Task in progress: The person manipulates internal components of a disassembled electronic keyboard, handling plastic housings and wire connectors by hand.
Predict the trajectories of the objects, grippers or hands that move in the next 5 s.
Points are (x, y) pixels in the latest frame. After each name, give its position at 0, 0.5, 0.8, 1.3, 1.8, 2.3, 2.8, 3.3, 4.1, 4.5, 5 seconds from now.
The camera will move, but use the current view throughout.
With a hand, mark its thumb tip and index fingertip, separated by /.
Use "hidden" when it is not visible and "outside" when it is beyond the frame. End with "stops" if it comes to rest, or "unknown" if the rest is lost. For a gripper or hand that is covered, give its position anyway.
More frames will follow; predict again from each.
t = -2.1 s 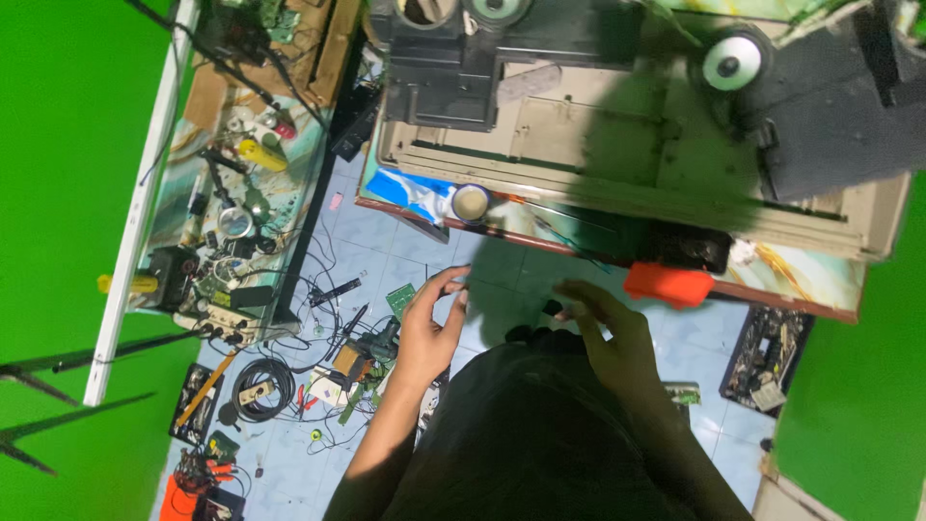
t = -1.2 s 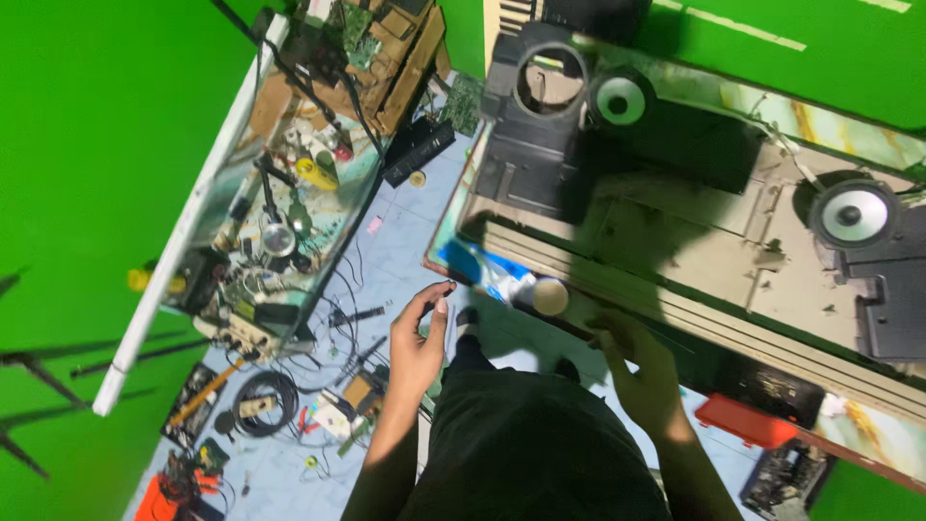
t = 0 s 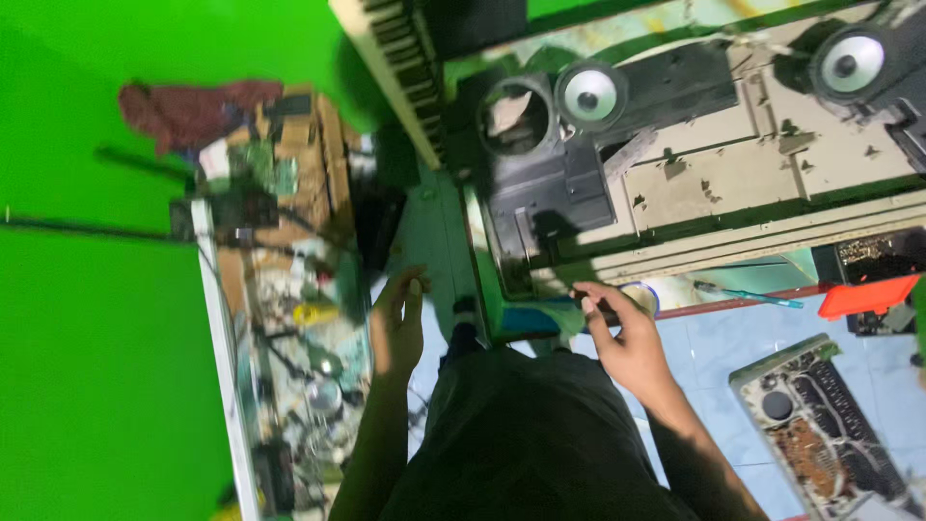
black plastic speaker housing: (567, 156) (567, 156) (567, 156) (567, 156) (558, 160) (559, 152) (553, 134) (559, 141) (564, 118) (586, 154) (623, 215)
round silver-cone speaker: (590, 95) (590, 95) (590, 95) (590, 95) (590, 95) (600, 99) (628, 153) (627, 163) (632, 130) hidden hidden
left hand: (417, 286)/(422, 272) (401, 215)/(411, 185) (422, 202)/(432, 174) (453, 123)/(457, 88) (473, 100)/(480, 81) (477, 73)/(502, 58) (521, 45)/(544, 47) (533, 52)/(558, 66) (533, 62)/(571, 69) (561, 81)/(602, 80) (526, 187)/(568, 168)
right hand: (587, 308)/(581, 287) (523, 280)/(532, 263) (523, 272)/(530, 255) (544, 222)/(558, 207) (516, 224)/(556, 243) (521, 221)/(547, 243) (510, 215)/(532, 237) (515, 219)/(536, 237) (459, 134)/(560, 147) (519, 184)/(579, 216) (592, 273)/(626, 276)

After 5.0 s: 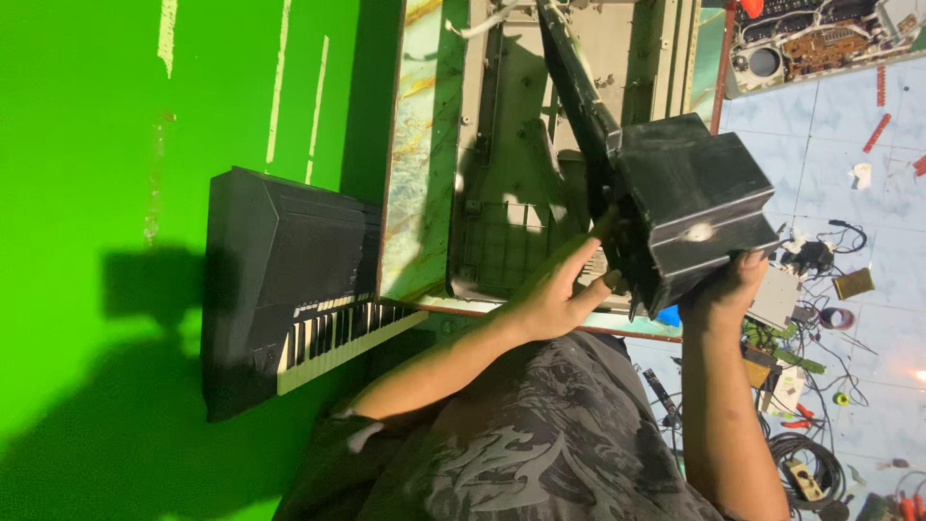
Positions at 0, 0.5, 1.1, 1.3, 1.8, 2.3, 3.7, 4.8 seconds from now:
black plastic speaker housing: (658, 188) (666, 182) (671, 186) (673, 184) (674, 177) (676, 174) (597, 188) (541, 199)
left hand: (612, 283)/(599, 232) (538, 275)/(529, 245) (559, 252)/(555, 244) (564, 253)/(561, 237) (589, 202)/(582, 179) (586, 192)/(589, 162) (538, 168)/(538, 152) (501, 173)/(481, 169)
right hand: (761, 253)/(737, 207) (803, 241)/(764, 191) (821, 239)/(771, 196) (820, 235)/(777, 201) (734, 273)/(836, 223) (729, 253)/(828, 229) (706, 273)/(737, 253) (611, 303)/(616, 289)

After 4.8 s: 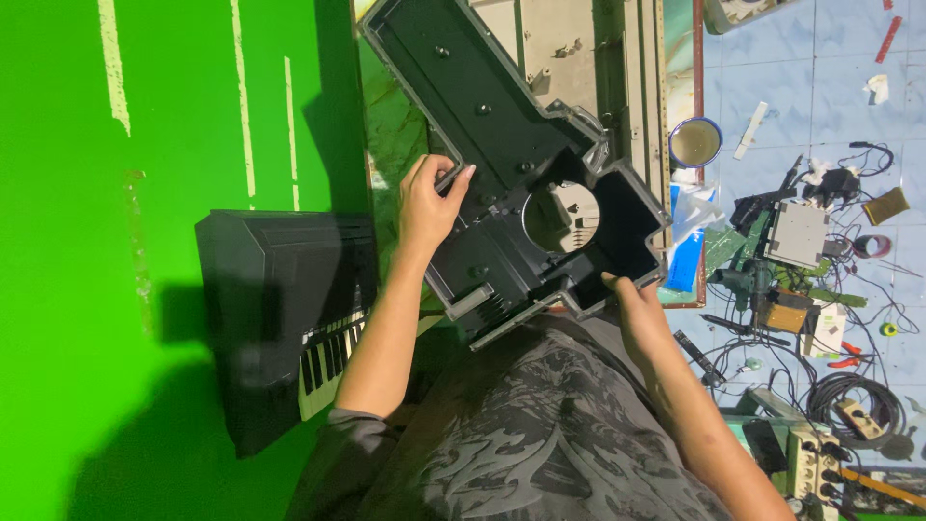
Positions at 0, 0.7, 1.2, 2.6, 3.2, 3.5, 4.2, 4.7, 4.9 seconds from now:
black plastic speaker housing: (518, 188) (501, 194) (495, 200) (505, 212) (514, 208) (514, 195) (497, 191) stops
left hand: (470, 170)/(449, 169) (462, 170)/(440, 171) (459, 175)/(440, 175) (449, 165)/(438, 173) (457, 152)/(448, 137) (556, 198)/(515, 183) (553, 212)/(523, 190) stops
right hand: (612, 280)/(616, 263) (599, 272)/(606, 262) (592, 274)/(597, 267) (569, 243)/(573, 204) (576, 219)/(553, 221) (570, 226)/(547, 227) (534, 201)/(509, 210) (514, 206)/(500, 207) (505, 208)/(485, 210)

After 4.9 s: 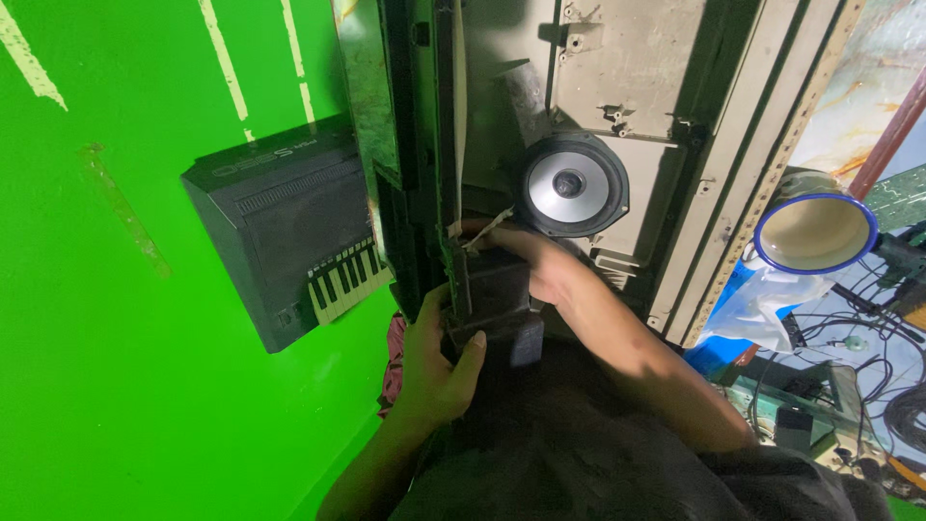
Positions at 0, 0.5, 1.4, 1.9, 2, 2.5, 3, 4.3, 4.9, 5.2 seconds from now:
black plastic speaker housing: (456, 246) (456, 253) (445, 254) (430, 254) (420, 262) (459, 212) (464, 217) (423, 337) (456, 292) (468, 280)
left hand: (480, 335)/(468, 284) (477, 337)/(471, 290) (498, 341)/(478, 291) (486, 342)/(467, 292) (476, 358)/(457, 303) (390, 289)/(348, 247) (338, 258)/(334, 226) (299, 314)/(303, 265) (360, 291)/(363, 256) (364, 289)/(366, 237)
right hand: (484, 238)/(461, 232) (484, 244)/(470, 234) (504, 264)/(507, 242) (481, 273)/(493, 243) (473, 272)/(482, 251) (525, 230)/(523, 226) (586, 238)/(591, 216) (543, 389)/(534, 341) (548, 353)/(556, 282) (566, 335)/(587, 269)

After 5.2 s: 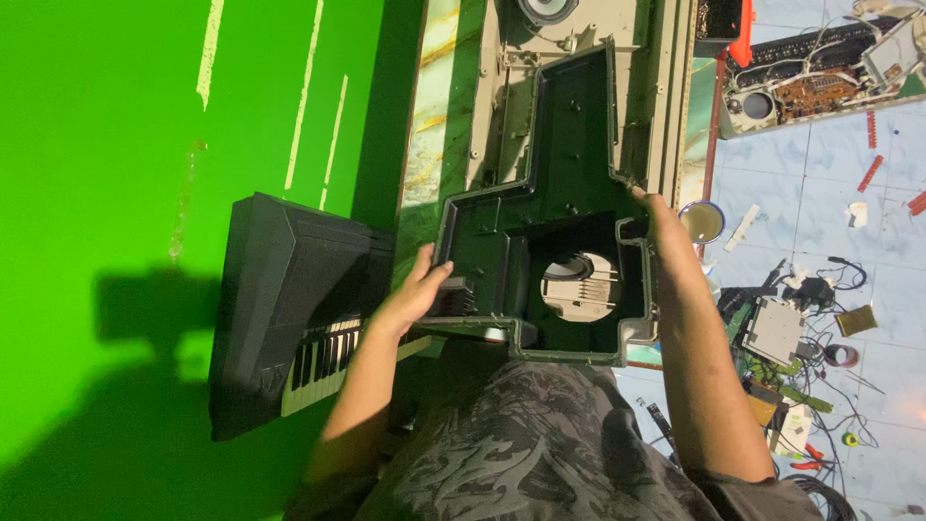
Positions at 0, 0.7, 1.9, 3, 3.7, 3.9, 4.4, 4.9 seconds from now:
black plastic speaker housing: (557, 224) (606, 227) (500, 214) (475, 227) (475, 223) stops
white foam-wrapped speaker cable: (576, 124) (576, 124) (576, 124) (576, 124) (576, 124) (468, 126) (455, 144) (454, 147)
left hand: (448, 266)/(433, 246) (546, 291)/(534, 286) (456, 246)/(457, 206) (390, 265)/(398, 248) (458, 219)/(450, 189) (462, 212)/(458, 192) (459, 210)/(459, 194) (455, 214)/(460, 199)
right hand: (650, 200)/(636, 195) (632, 158)/(671, 199) (554, 231)/(557, 196) (500, 235)/(492, 204) (519, 219)/(516, 210) (515, 210)/(512, 198) (490, 221)/(478, 219) (485, 211)/(483, 209)

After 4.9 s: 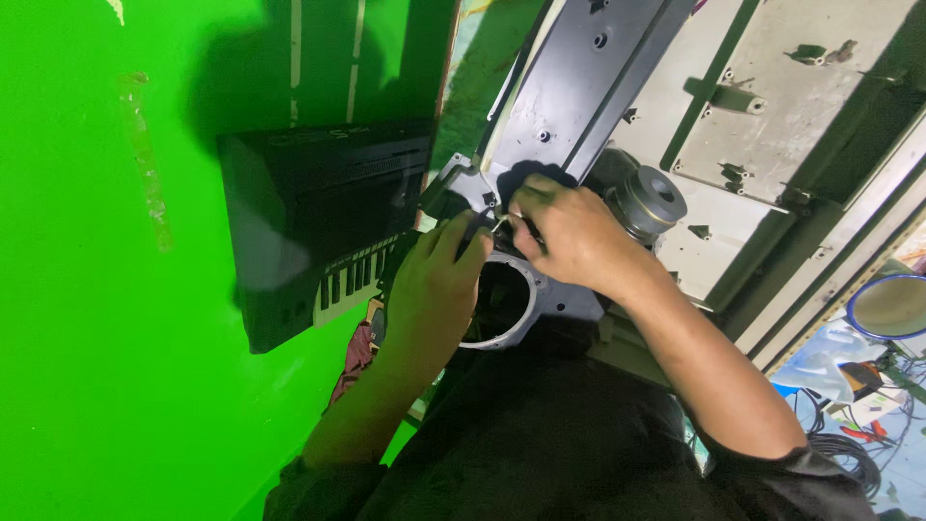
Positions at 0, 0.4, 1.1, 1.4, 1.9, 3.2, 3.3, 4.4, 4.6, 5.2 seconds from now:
white foam-wrapped speaker cable: (493, 130) (491, 134) (489, 155) (482, 187) (465, 178) (428, 135) (431, 135) (490, 103) (495, 84) (549, 37)
left hand: (470, 256)/(481, 234) (471, 254)/(474, 223) (471, 255)/(474, 218) (479, 263)/(480, 221) (462, 198)/(461, 164) (472, 176)/(472, 154) (472, 177)/(474, 154) (562, 99)/(552, 92) (561, 81)/(551, 78) (571, 8)/(574, 26)
right hand: (526, 231)/(526, 220) (506, 236)/(494, 216) (536, 225)/(526, 189) (511, 213)/(526, 193) (509, 202)/(517, 194) (506, 178)/(518, 198) (510, 178)/(519, 197) (521, 206)/(527, 215) (545, 163)/(543, 183) outside

